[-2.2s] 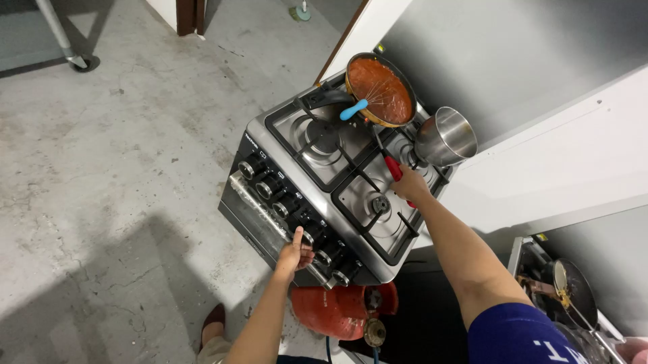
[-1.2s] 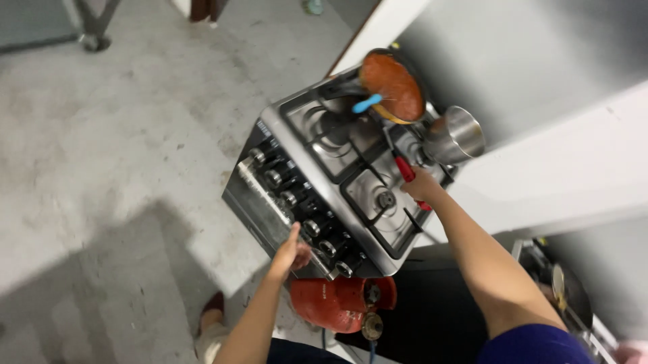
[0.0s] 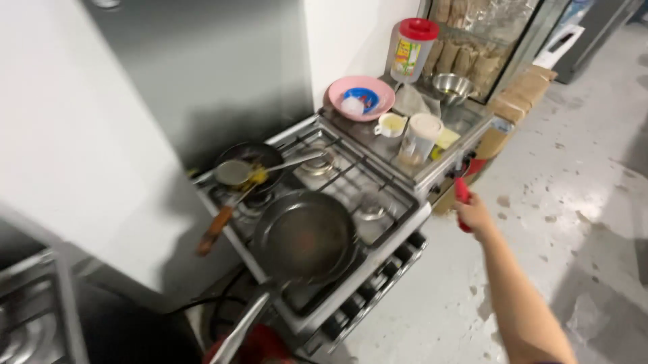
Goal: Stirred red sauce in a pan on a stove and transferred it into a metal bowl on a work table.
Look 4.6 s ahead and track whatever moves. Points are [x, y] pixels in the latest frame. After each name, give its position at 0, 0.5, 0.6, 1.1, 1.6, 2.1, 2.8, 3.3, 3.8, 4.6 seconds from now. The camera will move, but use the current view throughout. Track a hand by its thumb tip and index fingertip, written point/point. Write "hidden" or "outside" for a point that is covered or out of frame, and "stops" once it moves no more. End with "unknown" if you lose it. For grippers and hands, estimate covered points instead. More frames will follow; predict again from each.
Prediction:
red gas lighter: [461, 191] [437, 155] [432, 156] [433, 156] [433, 156] hidden hidden hidden hidden hidden
right hand: [451, 201]/[459, 193] [432, 162]/[443, 149] [436, 160]/[444, 147] [443, 162]/[447, 149] [267, 303]/[257, 305] outside outside outside outside outside

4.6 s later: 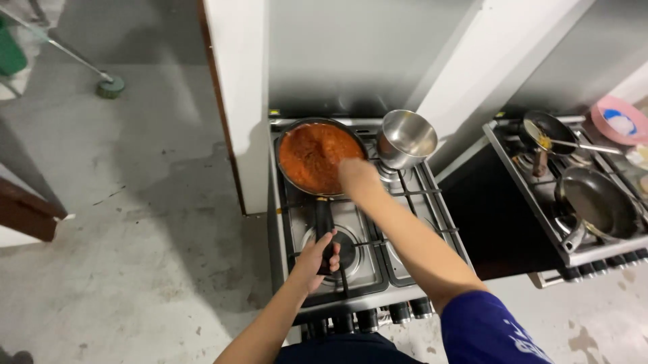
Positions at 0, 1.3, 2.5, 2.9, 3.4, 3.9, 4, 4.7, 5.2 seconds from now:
whisk with blue handle: [338, 165] [352, 147] [326, 151] [339, 128] [361, 138] [374, 147] [376, 156] [353, 180] [348, 179]
left hand: [328, 234]/[334, 235] [328, 234]/[333, 236] [330, 234]/[335, 236] [330, 235]/[337, 236] [329, 235]/[335, 236] [329, 235]/[335, 237] [330, 235]/[335, 237] [329, 234]/[334, 237] [302, 219]/[307, 226]
right hand: [342, 174]/[344, 175] [359, 151]/[362, 144] [343, 152]/[335, 143] [349, 131]/[346, 123] [376, 139]/[377, 141] [385, 147]/[386, 143] [389, 153]/[384, 149] [364, 185]/[363, 182] [353, 192]/[356, 189]

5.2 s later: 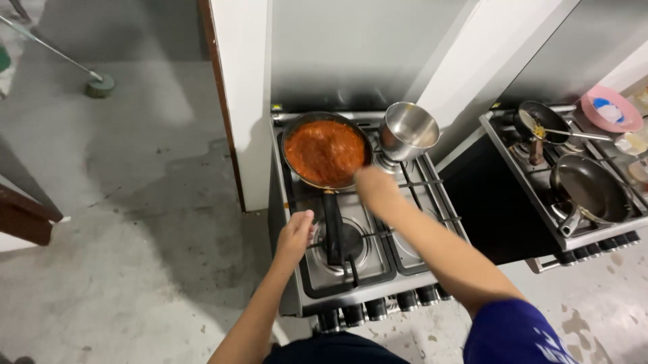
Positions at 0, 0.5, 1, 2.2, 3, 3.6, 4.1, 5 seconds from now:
whisk with blue handle: [354, 172] [349, 163] [337, 179] [339, 189] [366, 197] [360, 167] [331, 175] [334, 151]
frying pan of red sauce: [326, 151] [326, 151] [326, 151] [326, 151] [326, 151] [326, 151] [322, 148] [312, 144]
left hand: [310, 213]/[315, 220] [309, 178]/[317, 185] [332, 181]/[338, 184] [334, 198]/[325, 196] [381, 207]/[371, 198] [329, 224]/[341, 237] [306, 218]/[315, 232] [288, 212]/[293, 230]
right hand: [360, 185]/[362, 182] [351, 180]/[352, 178] [337, 201]/[342, 194] [415, 303]/[398, 306] [404, 282]/[405, 264] [354, 170]/[359, 172] [326, 162]/[331, 164] [324, 151]/[329, 152]

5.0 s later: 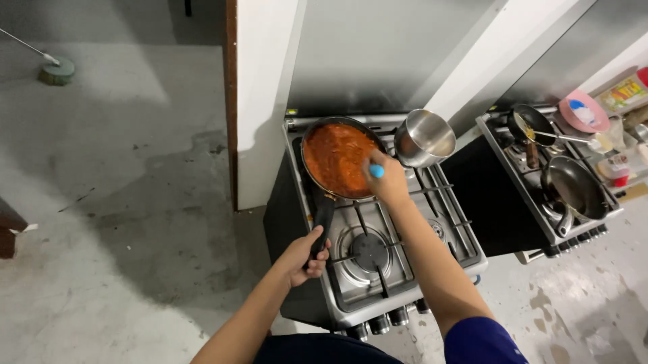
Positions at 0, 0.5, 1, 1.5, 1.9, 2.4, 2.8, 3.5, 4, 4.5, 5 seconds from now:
whisk with blue handle: [370, 168] [355, 176] [362, 178] [401, 174] [387, 158] [371, 135] [358, 143] [356, 143] [370, 173] [347, 198] [352, 184]
left hand: [317, 229]/[324, 247] [316, 227]/[323, 246] [315, 198]/[303, 194] [285, 91]/[278, 77] [333, 236]/[313, 210] stops
right hand: [359, 167]/[364, 168] [350, 170]/[355, 168] [362, 177]/[366, 178] [408, 176]/[406, 181] [393, 155]/[392, 159] [383, 128]/[379, 131] [359, 133]/[358, 138] [354, 142]/[357, 142] [360, 173]/[365, 173] [345, 191]/[351, 189] [345, 189]/[347, 184]

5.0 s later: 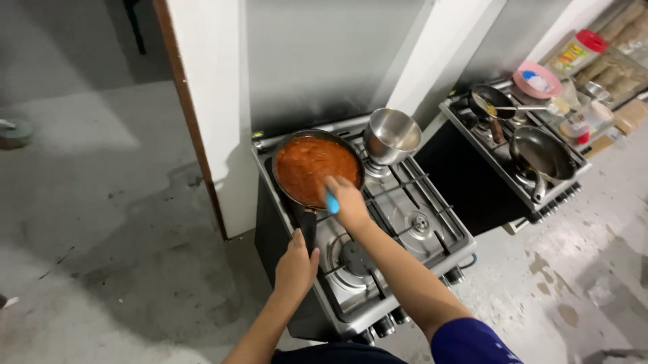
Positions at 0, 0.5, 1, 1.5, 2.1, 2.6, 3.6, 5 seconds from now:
whisk with blue handle: [327, 193] [307, 219] [327, 193] [353, 154] [339, 151] [344, 146] [365, 148] [340, 171]
right hand: [321, 199]/[323, 194] [310, 210]/[311, 201] [320, 200]/[321, 196] [357, 149]/[355, 154] [344, 143]/[340, 147] [342, 139]/[343, 143] [364, 132]/[374, 137] [344, 167]/[349, 175]

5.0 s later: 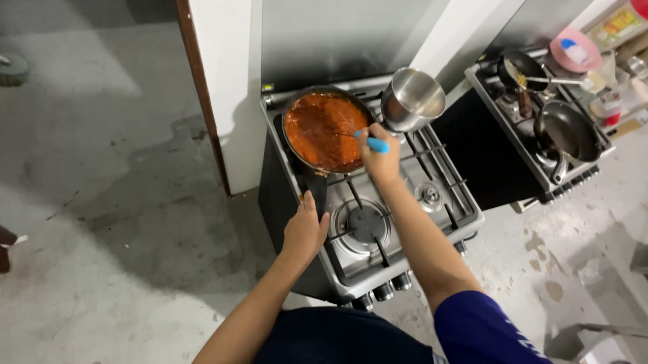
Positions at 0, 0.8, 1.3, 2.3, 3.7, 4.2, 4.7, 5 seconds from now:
whisk with blue handle: [358, 135] [355, 142] [338, 162] [336, 160] [316, 165] [342, 151] [359, 149] [381, 134]
right hand: [363, 131]/[367, 140] [347, 137]/[354, 139] [334, 155]/[341, 155] [331, 159]/[338, 155] [312, 164]/[317, 155] [333, 153]/[338, 147] [362, 143]/[362, 143] [388, 131]/[382, 132]

